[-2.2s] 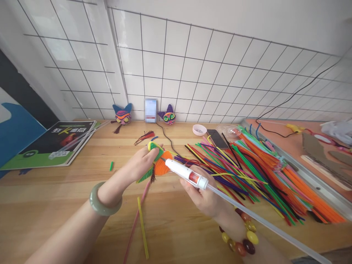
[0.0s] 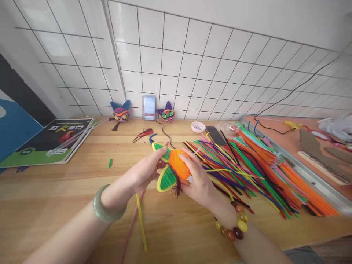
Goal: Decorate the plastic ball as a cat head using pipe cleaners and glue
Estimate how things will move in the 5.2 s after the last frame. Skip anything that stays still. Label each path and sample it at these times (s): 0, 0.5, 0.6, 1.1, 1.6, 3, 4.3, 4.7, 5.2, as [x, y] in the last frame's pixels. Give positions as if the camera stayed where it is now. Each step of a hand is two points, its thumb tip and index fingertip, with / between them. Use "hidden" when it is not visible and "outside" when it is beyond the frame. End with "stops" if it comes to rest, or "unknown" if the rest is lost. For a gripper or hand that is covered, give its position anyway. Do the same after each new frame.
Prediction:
pipe-cleaner cat head with green ears: [175, 166] [188, 166] [188, 166] [188, 168] stops
left hand: [168, 146]/[174, 146] [175, 155]/[173, 148] [176, 156]/[175, 153] [179, 159]/[180, 158] [180, 160]/[181, 161] [179, 161]/[183, 160] [179, 162]/[183, 161] [179, 162]/[183, 161] [178, 162]/[181, 165]
right hand: [176, 177]/[179, 154] [197, 165]/[183, 157] [201, 165]/[183, 157] [202, 166]/[183, 164] [202, 164]/[179, 168] [201, 166]/[180, 167] [199, 166]/[182, 167] [197, 166]/[181, 166] [200, 166]/[180, 168]

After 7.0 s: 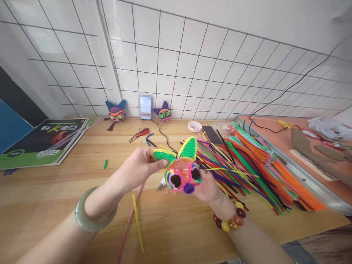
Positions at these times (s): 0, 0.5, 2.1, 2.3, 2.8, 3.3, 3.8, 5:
pipe-cleaner cat head with green ears: [182, 171] [183, 171] [186, 176] [188, 175] [186, 168] [179, 169] [179, 176] [178, 177]
left hand: [174, 162]/[177, 165] [173, 162]/[173, 150] [176, 176]/[174, 140] [183, 185]/[178, 143] [193, 190]/[184, 151] [185, 190]/[180, 155] [185, 197]/[183, 163] [185, 198]/[183, 165]

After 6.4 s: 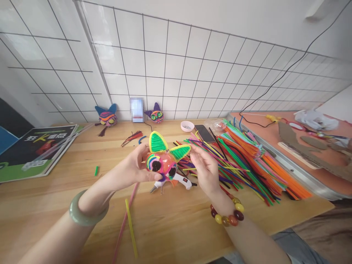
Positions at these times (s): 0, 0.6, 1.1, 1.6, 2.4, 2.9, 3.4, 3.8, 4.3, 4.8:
pipe-cleaner cat head with green ears: [162, 161] [161, 159] [167, 160] [170, 162] [171, 162] [172, 167] [169, 171] stops
left hand: [165, 176]/[164, 147] [164, 174]/[162, 145] [157, 166]/[169, 169] [160, 171]/[171, 174] [158, 171]/[169, 173] [167, 181]/[172, 167] [173, 191]/[168, 159] [172, 187]/[167, 159] [169, 185]/[169, 163] [166, 182]/[169, 163]
right hand: [192, 154]/[187, 145] [189, 156]/[187, 148] [195, 165]/[198, 152] [187, 175]/[179, 171] [188, 172]/[182, 167] [188, 170]/[182, 166] [181, 167]/[175, 161] [182, 166]/[173, 160] [184, 166]/[174, 165] [185, 162]/[179, 154]

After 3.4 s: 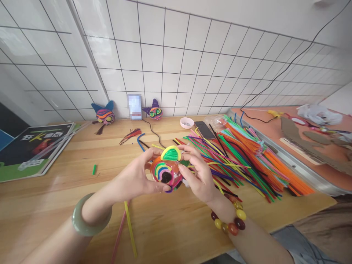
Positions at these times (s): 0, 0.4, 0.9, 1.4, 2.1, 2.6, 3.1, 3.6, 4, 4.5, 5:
pipe-cleaner cat head with green ears: [167, 169] [167, 168] [165, 169] [166, 170] [162, 159] [143, 136] stops
left hand: [172, 190]/[166, 157] [170, 186]/[166, 157] [168, 184]/[168, 160] [164, 181]/[168, 161] [157, 167]/[161, 149] [138, 141]/[139, 133] [142, 142]/[137, 131] stops
right hand: [180, 165]/[174, 159] [181, 163]/[172, 158] [183, 164]/[173, 163] [185, 160]/[178, 152] [189, 154]/[190, 138] [183, 159]/[186, 155] [179, 169]/[182, 169] [182, 161]/[183, 163] [180, 162]/[182, 162] [180, 161]/[180, 162] [177, 167]/[179, 165]

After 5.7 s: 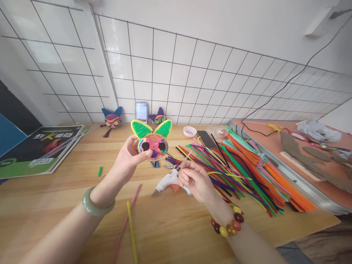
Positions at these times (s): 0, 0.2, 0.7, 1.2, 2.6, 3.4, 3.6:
pipe-cleaner cat head with green ears: [152, 142] [155, 144] [158, 148] [162, 153] [173, 163] [163, 151] [155, 143]
left hand: [153, 151]/[147, 138] [155, 154]/[151, 139] [158, 159]/[153, 140] [164, 165]/[158, 145] [177, 180]/[171, 157] [166, 162]/[159, 146] [157, 153]/[150, 140]
right hand: [182, 170]/[182, 170] [178, 180]/[179, 179] [169, 205]/[163, 207] [168, 203]/[158, 202] [180, 181]/[174, 165] [185, 182]/[184, 183] [181, 184]/[184, 190]

